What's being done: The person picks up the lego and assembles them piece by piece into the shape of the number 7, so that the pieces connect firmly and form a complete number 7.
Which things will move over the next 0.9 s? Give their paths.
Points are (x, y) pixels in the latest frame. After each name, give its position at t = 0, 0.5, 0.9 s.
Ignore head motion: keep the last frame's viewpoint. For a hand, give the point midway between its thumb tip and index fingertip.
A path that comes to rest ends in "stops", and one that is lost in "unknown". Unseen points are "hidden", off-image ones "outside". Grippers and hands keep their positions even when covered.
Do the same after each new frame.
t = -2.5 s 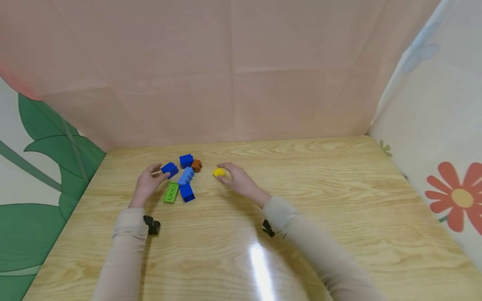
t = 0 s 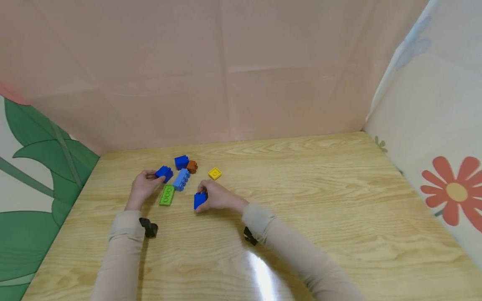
dark blue square lego brick: (200, 201) (215, 197) (226, 188)
dark blue square lego brick: (164, 174) (162, 165) (170, 157)
left hand: (168, 175) (166, 166) (172, 159)
right hand: (205, 202) (218, 200) (231, 189)

